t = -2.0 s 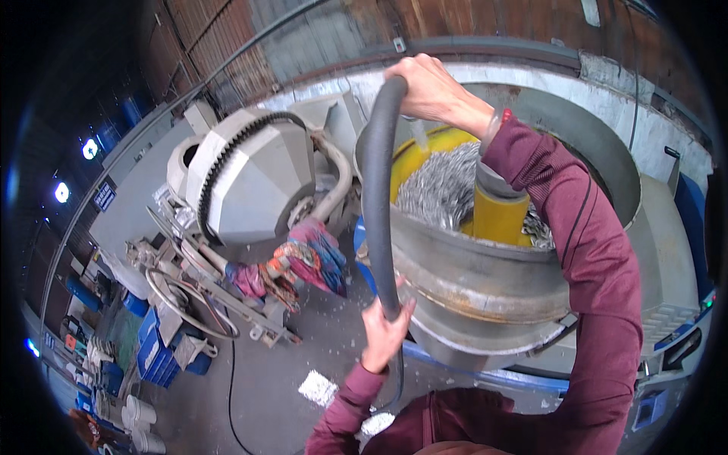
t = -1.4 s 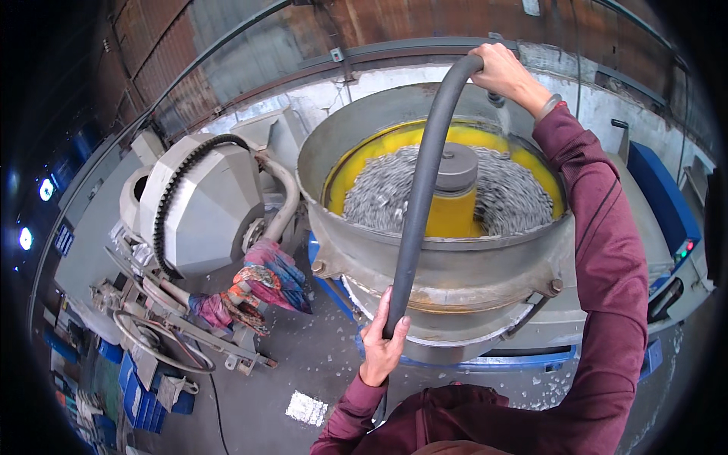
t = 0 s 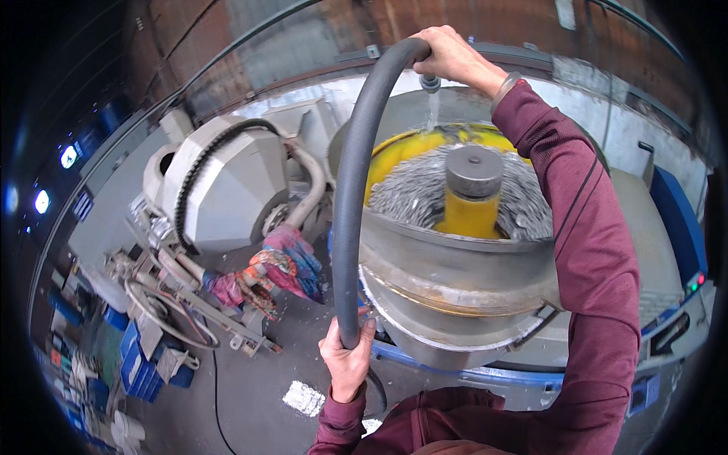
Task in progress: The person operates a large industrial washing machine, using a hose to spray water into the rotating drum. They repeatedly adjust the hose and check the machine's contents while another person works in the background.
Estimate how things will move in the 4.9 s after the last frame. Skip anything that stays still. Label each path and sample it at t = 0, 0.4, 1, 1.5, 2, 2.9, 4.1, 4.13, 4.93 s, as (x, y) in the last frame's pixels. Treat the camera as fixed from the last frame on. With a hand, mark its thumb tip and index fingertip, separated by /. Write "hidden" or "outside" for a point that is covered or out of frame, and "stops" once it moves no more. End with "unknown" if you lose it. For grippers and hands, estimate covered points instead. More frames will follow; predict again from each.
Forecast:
dark grey water hose with blue valve nozzle: (350, 188) (474, 188) (296, 202) (312, 201) (440, 186) (300, 188) (266, 216) (263, 211) (434, 190)
left hand: (371, 322)/(361, 311) (431, 308)/(415, 272) (328, 326)/(285, 291) (335, 326)/(328, 315) (415, 309)/(393, 270) (334, 338)/(320, 325) (313, 350)/(273, 324) (312, 351)/(273, 326) (395, 319)/(380, 274)
right hand: (419, 64)/(410, 52) (555, 94)/(553, 85) (453, 202)/(447, 192) (371, 85)/(361, 69) (541, 96)/(536, 84) (386, 126)/(374, 112) (399, 188)/(389, 176) (390, 177)/(379, 165) (542, 96)/(535, 81)

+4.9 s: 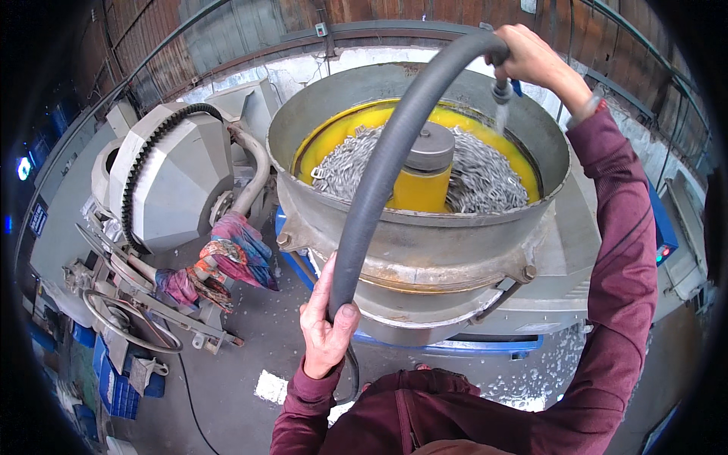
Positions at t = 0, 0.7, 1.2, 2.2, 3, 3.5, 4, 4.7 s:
dark grey water hose with blue valve nozzle: (383, 165) (182, 201) (319, 177) (221, 211) (363, 169) (252, 304) (269, 292) (295, 212)
left hand: (351, 306)/(331, 258) (265, 355)/(230, 333) (337, 310)/(317, 283) (285, 355)/(251, 332) (365, 295)/(355, 272) (283, 337)/(252, 312) (292, 340)/(261, 301) (299, 252)/(275, 231)
right hand: (500, 70)/(493, 54) (330, 163)/(313, 153) (447, 65)/(437, 55) (322, 118)/(305, 108) (509, 118)/(493, 99) (367, 191)/(340, 167) unknown

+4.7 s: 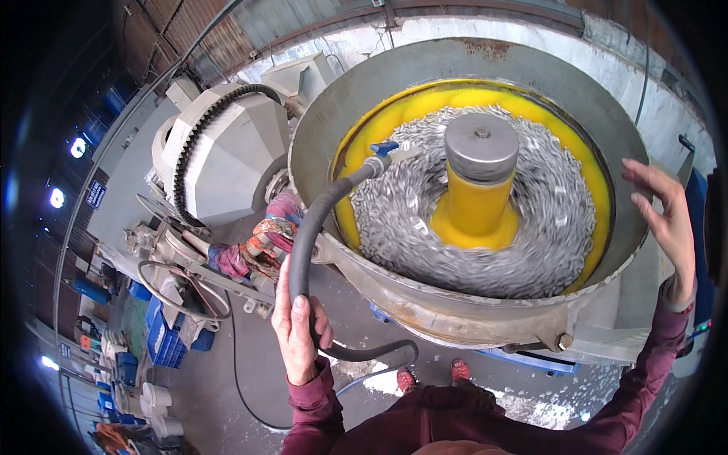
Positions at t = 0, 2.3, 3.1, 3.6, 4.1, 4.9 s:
dark grey water hose with blue valve nozzle: (303, 245) (436, 302) (470, 339) (419, 287) (316, 275) (433, 317)
left hand: (299, 294)/(285, 260) (454, 340)/(406, 306) (472, 385)/(457, 313) (452, 318)/(368, 247) (348, 300)/(291, 243) (426, 370)/(376, 287)
right hand: (637, 201)/(628, 164) (605, 183)/(590, 173) (629, 147)/(610, 106) unknown

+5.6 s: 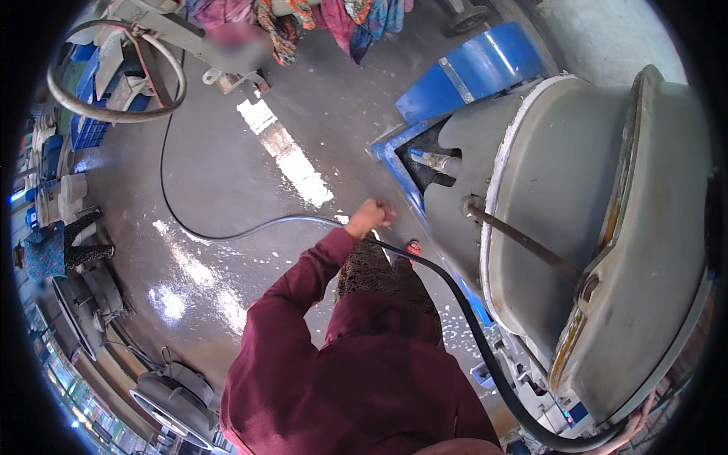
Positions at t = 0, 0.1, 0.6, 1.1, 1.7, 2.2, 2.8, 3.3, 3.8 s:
dark grey water hose with blue valve nozzle: (483, 347) (483, 333) (479, 317) (476, 316) (481, 320) (592, 417) (583, 385) (603, 428) hidden
left hand: (388, 208)/(393, 209) (402, 184)/(406, 185) (401, 200)/(404, 200) (409, 130)/(411, 137) (441, 116)/(442, 125) (388, 202)/(385, 204) (554, 395)/(572, 383) (592, 431)/(630, 414) unknown
right hand: (632, 419)/(649, 399) (629, 417)/(647, 400) (628, 402)/(640, 389) (630, 403)/(639, 388) (625, 403)/(633, 386) (636, 395)/(647, 368) (639, 372)/(645, 356) (604, 452)/(626, 438) (657, 367)/(666, 353)

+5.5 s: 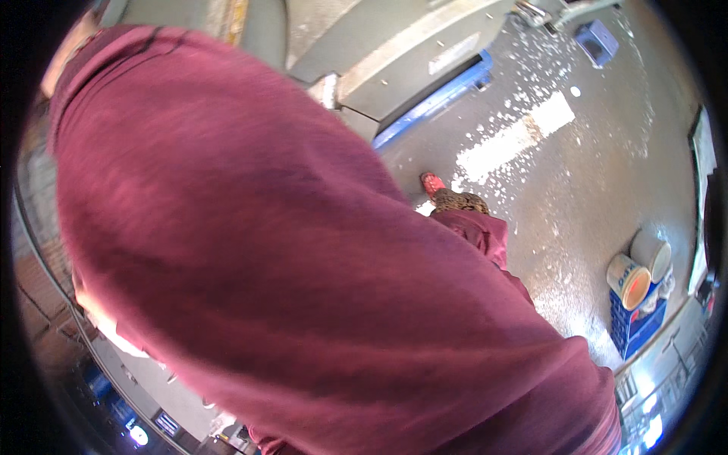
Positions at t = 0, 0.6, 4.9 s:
left hand: (77, 261)/(76, 260) (90, 249)/(86, 251) unknown

